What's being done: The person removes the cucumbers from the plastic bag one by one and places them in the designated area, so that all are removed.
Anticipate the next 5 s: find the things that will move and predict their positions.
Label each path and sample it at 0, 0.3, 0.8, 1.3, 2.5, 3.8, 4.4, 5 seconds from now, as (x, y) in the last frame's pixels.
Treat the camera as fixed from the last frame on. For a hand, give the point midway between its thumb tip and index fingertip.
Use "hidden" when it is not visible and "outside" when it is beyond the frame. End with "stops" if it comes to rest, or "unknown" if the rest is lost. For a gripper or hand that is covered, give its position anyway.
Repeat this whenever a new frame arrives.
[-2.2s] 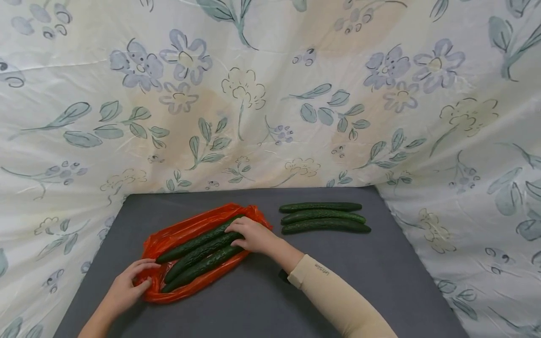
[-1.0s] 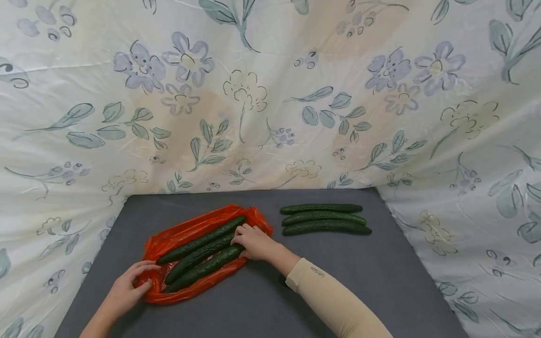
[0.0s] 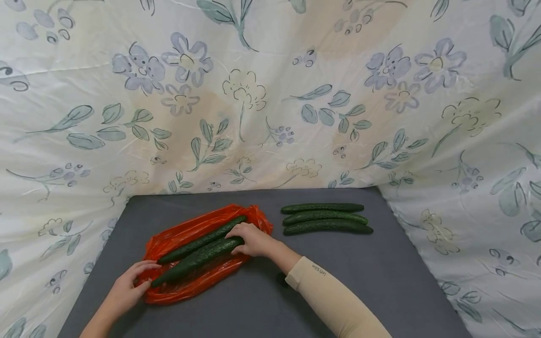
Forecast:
thick green cucumber: (201, 257) (198, 258) (195, 252) (200, 246) (261, 223) (309, 228) (325, 234) (330, 237)
right hand: (228, 248) (226, 247) (222, 242) (227, 235) (286, 221) (331, 229) (348, 236) (351, 239)

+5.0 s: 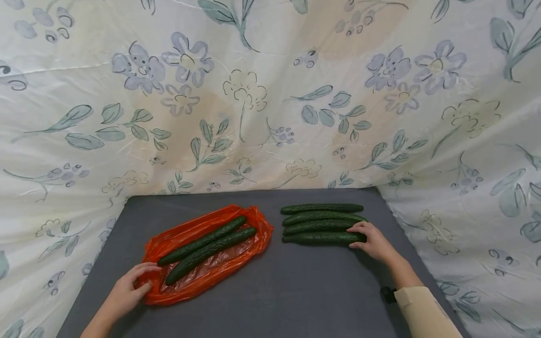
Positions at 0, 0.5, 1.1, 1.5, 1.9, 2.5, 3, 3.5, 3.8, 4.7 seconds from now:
right hand: (351, 239) (349, 239) (326, 225) (311, 220) (296, 215) (270, 223) (253, 227) (233, 233) (226, 238) (228, 243)

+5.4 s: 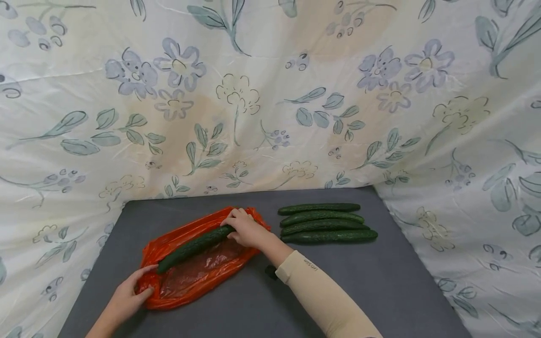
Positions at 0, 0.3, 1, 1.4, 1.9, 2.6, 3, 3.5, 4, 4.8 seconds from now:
curved green cucumber: (203, 240) (197, 232) (230, 219) (260, 217) (297, 220) (330, 239) (332, 243) stops
right hand: (224, 233) (224, 225) (254, 216) (284, 216) (316, 223) (349, 241) (352, 245) (351, 249) (344, 239) (318, 222)

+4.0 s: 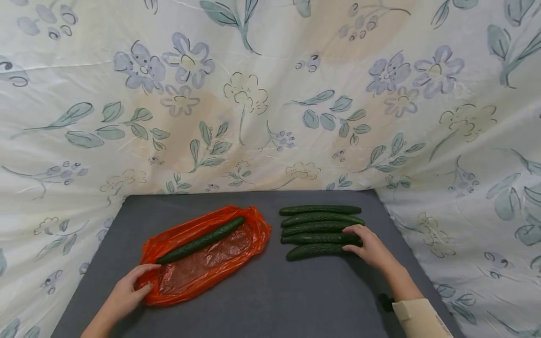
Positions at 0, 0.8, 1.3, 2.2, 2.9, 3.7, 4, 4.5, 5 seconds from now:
right hand: (345, 242) (321, 224) (301, 219) (251, 219) (222, 237) (224, 241) (227, 242) (226, 239) (229, 231)

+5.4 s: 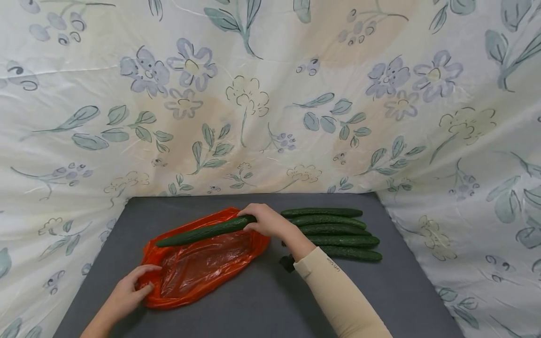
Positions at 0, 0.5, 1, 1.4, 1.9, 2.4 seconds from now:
straight green cucumber: (211, 232) (232, 230) (256, 237) (280, 237) (316, 250) (334, 260)
right hand: (241, 224) (261, 224) (284, 232) (306, 234) (339, 249) (356, 261)

